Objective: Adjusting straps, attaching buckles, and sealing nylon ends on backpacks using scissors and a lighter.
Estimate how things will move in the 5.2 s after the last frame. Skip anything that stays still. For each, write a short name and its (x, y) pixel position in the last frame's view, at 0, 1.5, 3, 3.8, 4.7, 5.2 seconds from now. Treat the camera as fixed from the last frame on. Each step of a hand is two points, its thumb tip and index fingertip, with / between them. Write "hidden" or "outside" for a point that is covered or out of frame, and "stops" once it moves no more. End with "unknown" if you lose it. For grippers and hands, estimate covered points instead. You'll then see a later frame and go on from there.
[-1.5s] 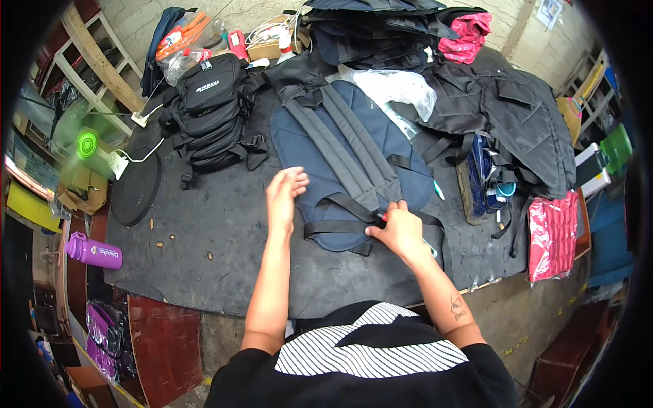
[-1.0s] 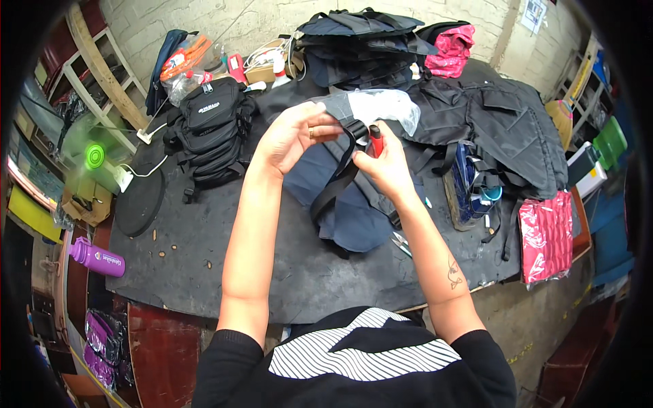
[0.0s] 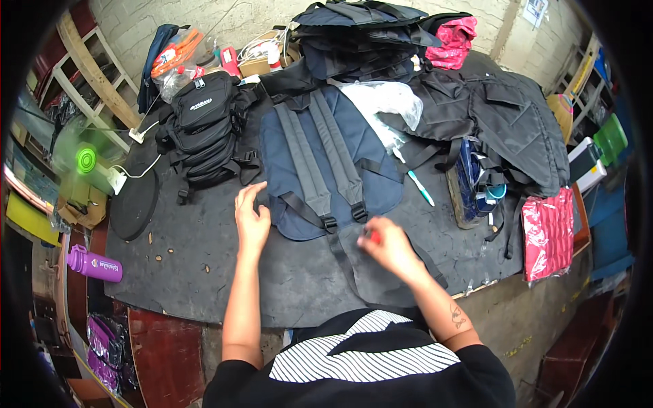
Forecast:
navy backpack panel with gray straps: (329, 161) (319, 148) (320, 150) stops
red lighter: (373, 237) (362, 167) (355, 157) (360, 174) stops
left hand: (262, 206)/(264, 185) (338, 149)/(349, 139) (335, 129)/(345, 131) (331, 124)/(359, 125) stops
right hand: (359, 242)/(366, 230) (350, 162)/(359, 161) (346, 150)/(356, 146) (350, 172)/(361, 164) (354, 168)/(365, 160) (353, 166)/(365, 160)

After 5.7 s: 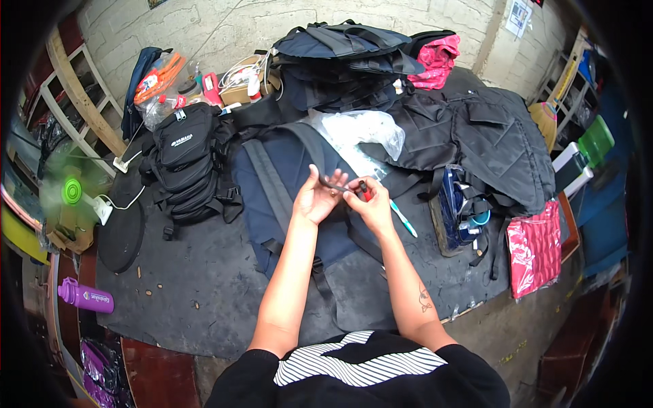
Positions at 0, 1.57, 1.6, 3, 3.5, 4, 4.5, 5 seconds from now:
red lighter: (362, 191) (356, 205) (351, 207) (346, 204) (336, 217) (336, 219) (336, 220) (344, 210)
left hand: (311, 165)/(330, 173) (296, 226)/(274, 215) (295, 223)/(282, 214) (296, 182)/(314, 175) (287, 183)/(320, 175) (289, 183)/(321, 173) (289, 183)/(321, 173) (301, 169)/(322, 174)
right hand: (346, 195)/(351, 186) (351, 196)/(358, 194) (343, 200)/(350, 196) (331, 199)/(343, 198) (328, 217)/(338, 207) (326, 218)/(338, 209) (326, 219)/(338, 211) (324, 217)/(333, 201)

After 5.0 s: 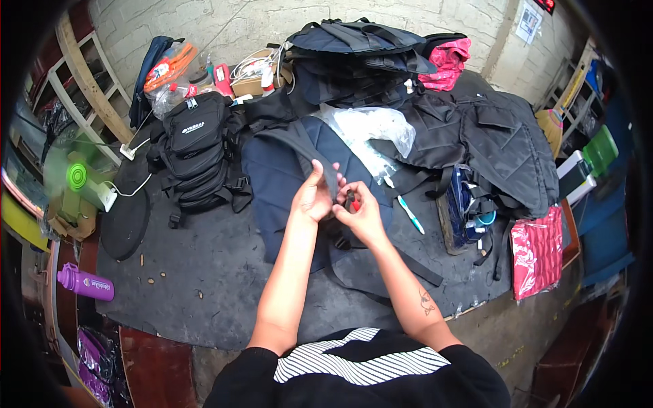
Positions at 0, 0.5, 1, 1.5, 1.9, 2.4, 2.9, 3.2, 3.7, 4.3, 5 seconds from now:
navy backpack panel with gray straps: (304, 184) (305, 183) (304, 184) (303, 183) (304, 183) (303, 183) (302, 184) (309, 186) (317, 198) (318, 195) (316, 191)
red lighter: (354, 203) (355, 209) (350, 210) (348, 210) (350, 210) (347, 211) (346, 206) (368, 199) (331, 200) (340, 211) (391, 320)
left hand: (312, 161)/(333, 167) (319, 160)/(325, 164) (319, 160)/(326, 164) (316, 158)/(327, 165) (320, 154)/(334, 169) (317, 153)/(333, 170) (318, 158)/(332, 170) (311, 175)/(319, 180) (296, 166)/(303, 169) (292, 238)/(287, 213) (283, 243)/(281, 235)
right hand: (334, 209)/(343, 193) (345, 207)/(358, 200) (342, 209)/(355, 201) (339, 209)/(354, 201) (343, 206)/(355, 200) (341, 207)/(352, 201) (340, 201)/(353, 194) (357, 198)/(359, 192) (309, 214)/(314, 197) (328, 219)/(335, 213) (371, 329)/(368, 319)

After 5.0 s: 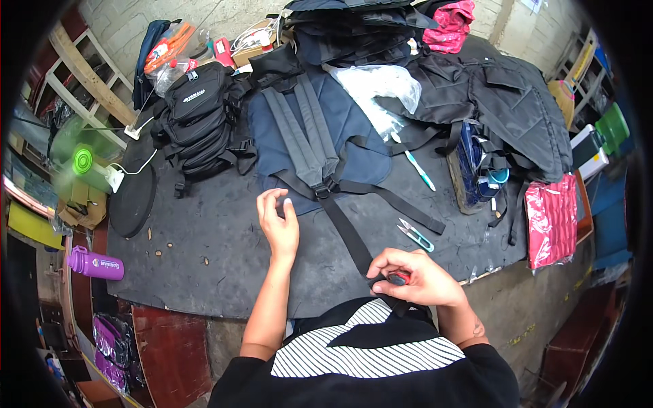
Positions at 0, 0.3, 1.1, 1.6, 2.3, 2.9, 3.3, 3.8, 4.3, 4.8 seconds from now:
navy backpack panel with gray straps: (314, 138) (313, 141) (309, 141) (321, 136) (324, 168) (326, 158) (321, 157) (315, 140) stops
red lighter: (400, 277) (482, 180) (377, 180) (379, 189) (361, 39) (384, 120) (404, 180) (418, 186) (444, 198) (444, 198)
green-handled thread snips: (415, 235) (415, 235) (415, 235) (415, 235) (415, 235) (415, 235) (415, 235) (415, 235) (428, 232) (403, 162)
left hand: (287, 202)/(284, 193) (279, 189)/(280, 181) (329, 207)/(354, 211) (277, 217)/(285, 196) (281, 40)/(279, 48) (302, 41)/(308, 36) (324, 80)/(327, 77) (355, 164)/(346, 153) (364, 185)/(363, 155) (367, 186)/(367, 177)
right hand: (379, 288)/(375, 276) (434, 180)/(440, 158) (348, 191)/(351, 170) (371, 199)/(379, 187) (320, 60)/(332, 73) (361, 105)/(360, 99) (372, 175)/(375, 159) (403, 194)/(417, 178) (435, 241)/(439, 234) (386, 171)/(383, 176)

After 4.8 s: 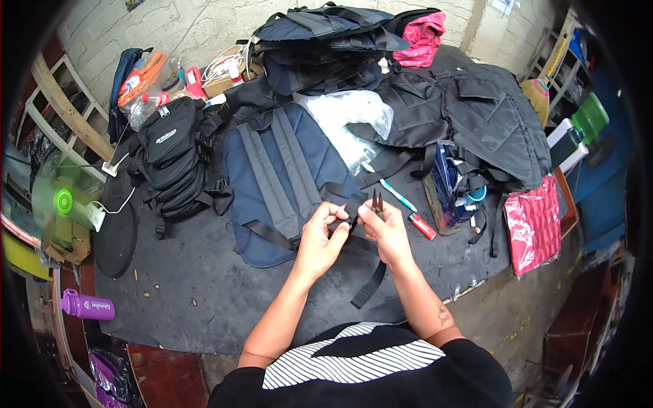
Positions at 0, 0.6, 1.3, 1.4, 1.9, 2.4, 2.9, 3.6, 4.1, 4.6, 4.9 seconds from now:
green-handled thread snips: (377, 206) (369, 210) (363, 222) (363, 223) (356, 225) (352, 229) (348, 241) (350, 233) stops
left hand: (344, 225)/(344, 216) (344, 226)/(342, 218) (338, 221)/(340, 212) (338, 222)/(339, 212) (337, 223)/(339, 216) (335, 221)/(335, 217) (331, 222)/(329, 218) stops
right hand: (362, 209)/(360, 213) (356, 209)/(356, 212) (344, 222)/(346, 220) (344, 223)/(346, 221) (348, 224)/(349, 219) (350, 225)/(344, 227) (354, 228)/(341, 240) (352, 221)/(347, 239) (347, 220)/(345, 239) (347, 222)/(339, 239) (350, 220)/(344, 235)

